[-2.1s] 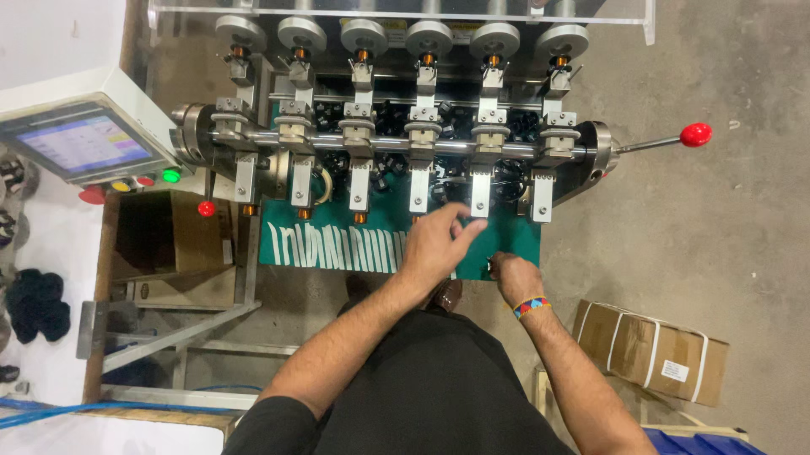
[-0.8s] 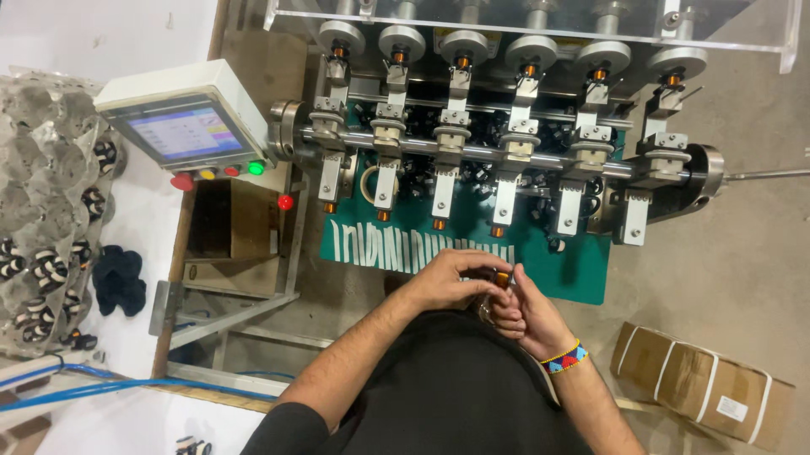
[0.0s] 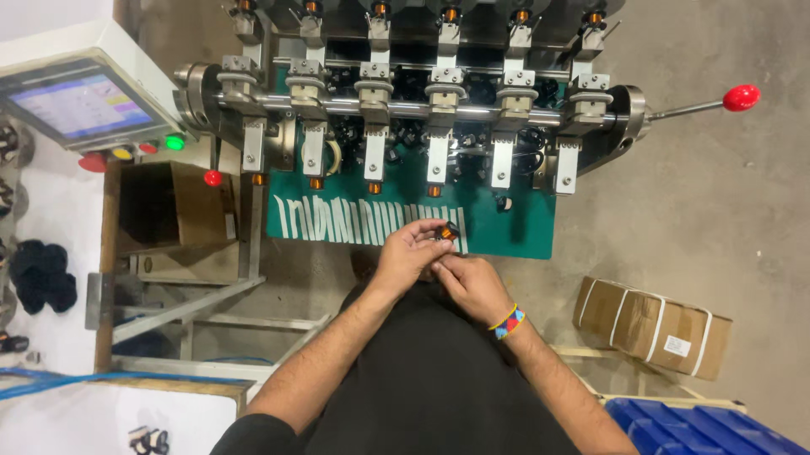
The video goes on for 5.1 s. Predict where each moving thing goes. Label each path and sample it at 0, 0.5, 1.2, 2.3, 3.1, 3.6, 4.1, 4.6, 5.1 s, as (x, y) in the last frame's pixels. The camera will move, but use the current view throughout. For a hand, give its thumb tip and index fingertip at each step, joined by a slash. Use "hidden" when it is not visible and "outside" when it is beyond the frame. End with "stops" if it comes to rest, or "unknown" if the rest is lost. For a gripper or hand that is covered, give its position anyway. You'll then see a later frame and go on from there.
copper coil on black bobbin: (447, 233) (418, 259) (387, 234) (398, 248) (470, 253) (506, 221) (501, 212) stops
copper coil on black bobbin: (434, 191) (434, 191) (434, 191) (434, 191) (434, 191) (434, 201) (434, 209) (386, 240) (390, 230)
white tape strip: (462, 230) (462, 230) (423, 250) (392, 246) hidden hidden hidden hidden hidden
left hand: (443, 244)/(444, 223) (419, 270)/(413, 251) (393, 248)/(387, 209) (390, 242)/(405, 237) (473, 258)/(467, 253) (449, 156)/(437, 147) (433, 218)/(438, 219) (389, 256)/(406, 231) (400, 250)/(408, 228)
right hand: (437, 268)/(439, 274) (460, 210)/(462, 206) (438, 246)/(438, 243) (413, 243)/(423, 224) (484, 269)/(477, 245) (504, 227)/(513, 211) (443, 187)/(424, 190) (424, 230)/(411, 262) (415, 241)/(418, 243)

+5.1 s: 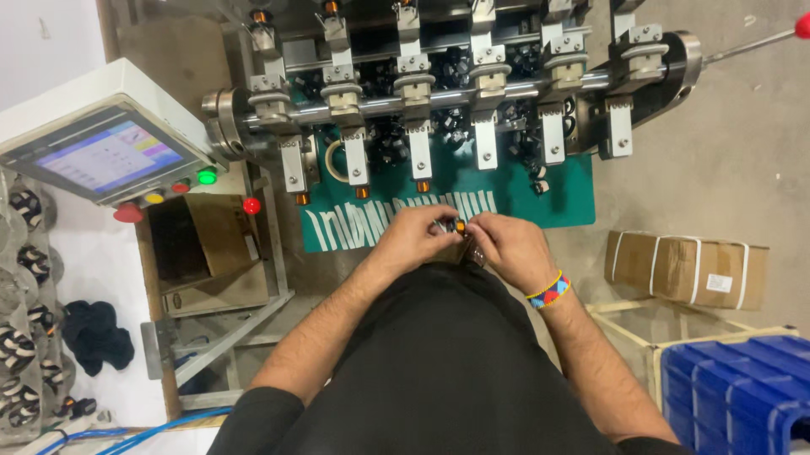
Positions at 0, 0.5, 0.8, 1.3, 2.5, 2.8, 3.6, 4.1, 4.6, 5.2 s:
copper coil on black bobbin: (456, 226) (483, 204) (464, 238) (488, 211) (459, 233) (506, 234) (536, 218) hidden hidden hidden
white tape strip: (491, 202) (491, 202) (491, 202) (494, 243) (458, 232) hidden hidden hidden hidden hidden
left hand: (455, 243)/(458, 220) (472, 216)/(465, 197) (457, 250)/(446, 231) (478, 232)/(478, 198) (452, 244)/(446, 192) (495, 231)/(485, 209) (376, 21)/(366, 32) (379, 30)/(371, 40) (389, 181)/(378, 183) (415, 222)/(413, 211)
right hand: (474, 232)/(475, 233) (492, 233)/(488, 218) (479, 191)/(479, 188) (484, 214)/(480, 195) (460, 249)/(459, 225) (502, 242)/(499, 227) (517, 225)/(518, 209) (513, 226)/(511, 215) (489, 227)/(485, 219) (436, 188)/(429, 210)

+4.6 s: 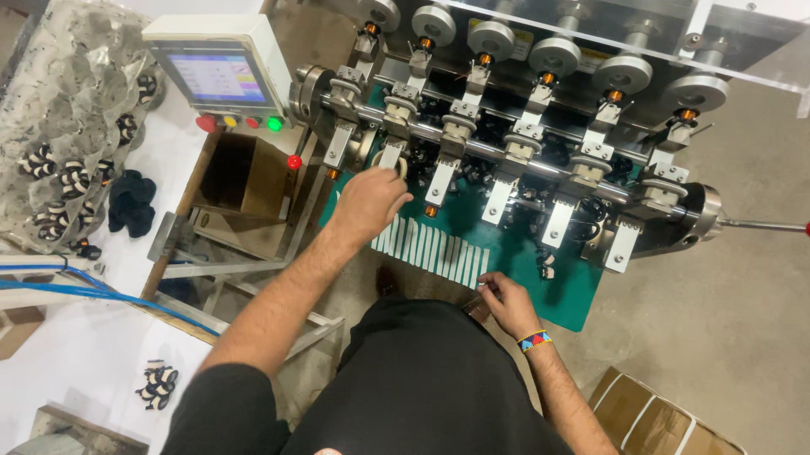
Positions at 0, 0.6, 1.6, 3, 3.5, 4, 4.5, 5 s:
copper coil on black bobbin: (430, 210) (430, 226) (470, 250) (423, 248) (413, 265) (438, 271) (481, 287) (532, 260)
white tape strip: (483, 265) (483, 265) (483, 265) (435, 275) (415, 269) hidden hidden hidden
left hand: (408, 199)/(398, 197) (418, 249)/(422, 240) (464, 264)/(473, 246) (427, 267)/(437, 244) (407, 262)/(424, 266) (435, 286)/(453, 257) (466, 269)/(452, 262) (355, 183)/(355, 181)
right hand: (480, 287)/(481, 280) (449, 229)/(435, 245) (464, 278)/(465, 287) (435, 291)/(439, 288) (433, 269)/(439, 257) (454, 273)/(456, 268) (482, 298)/(486, 284) (462, 269)/(464, 259)

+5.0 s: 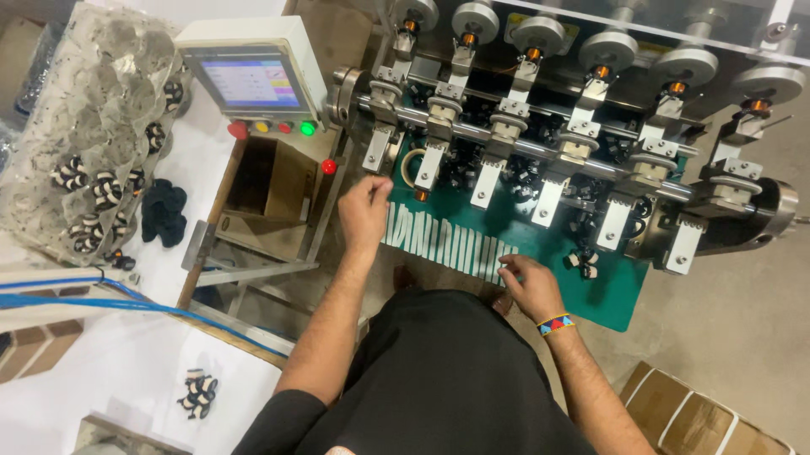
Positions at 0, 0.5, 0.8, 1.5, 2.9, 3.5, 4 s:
copper coil on black bobbin: (421, 195) (418, 217) (421, 250) (512, 254) (452, 246) (424, 241) (458, 250)
white tape strip: (515, 264) (515, 264) (515, 264) (515, 264) (515, 264) (434, 269) (478, 273)
left hand: (390, 186)/(390, 184) (403, 232)/(410, 216) (425, 269)/(448, 249) (501, 267)/(507, 247) (447, 258)/(447, 237) (442, 263)/(455, 225) (467, 265)/(482, 248)
right hand: (501, 271)/(502, 260) (443, 224)/(430, 247) (460, 252)/(449, 284) (506, 289)/(511, 297) (513, 268)/(526, 249) (451, 268)/(455, 253) (481, 297)/(479, 296)

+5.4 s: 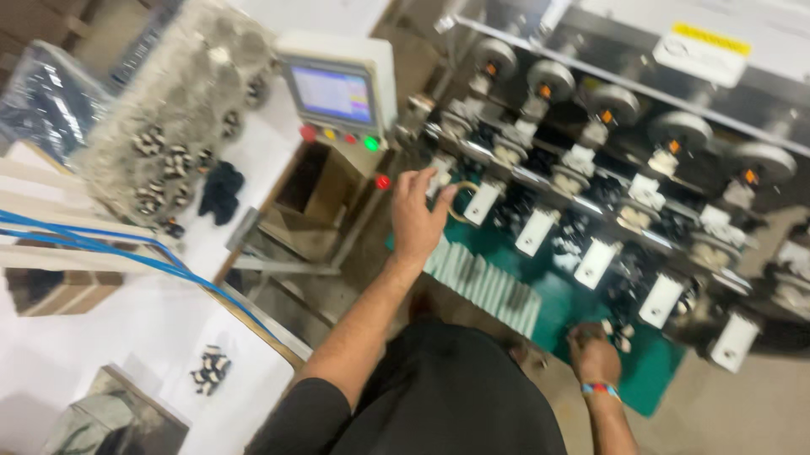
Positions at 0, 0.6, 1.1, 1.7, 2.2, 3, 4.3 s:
copper coil on black bobbin: hidden (423, 201) (413, 257) (539, 323) (561, 311) (504, 285) (522, 329)
white tape strip: (533, 316) (533, 316) (533, 316) (533, 316) (520, 317) (494, 318) (510, 329)
left hand: (456, 195)/(441, 181) (431, 226)/(436, 227) (414, 279)/(432, 257) (523, 326)/(538, 318) (535, 321)/(539, 299) (489, 308)/(509, 278) (501, 324)/(517, 326)
right hand: (564, 333)/(571, 330) (446, 215)/(436, 213) (451, 274)/(445, 294) (538, 329)/(529, 331) (523, 349)/(512, 347) (502, 304)/(510, 290) (529, 335)/(520, 333)

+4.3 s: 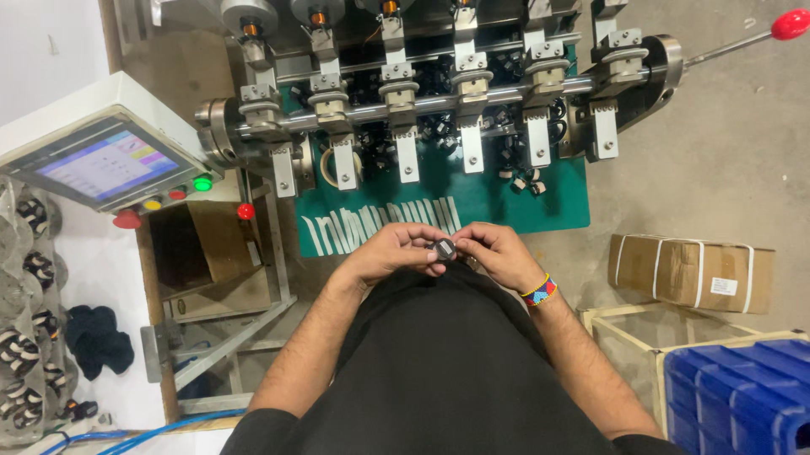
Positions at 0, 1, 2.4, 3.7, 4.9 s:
copper coil on black bobbin: (444, 249) (425, 212) (443, 248) hidden hidden
left hand: (431, 252)/(446, 241) (417, 222)/(423, 206) (447, 262)/(450, 225) (438, 164)/(413, 137) (399, 160)/(415, 169)
right hand: (461, 241)/(454, 243) (453, 234)/(452, 231) (452, 241)/(456, 238) (528, 281)/(533, 276) (489, 270)/(492, 268)

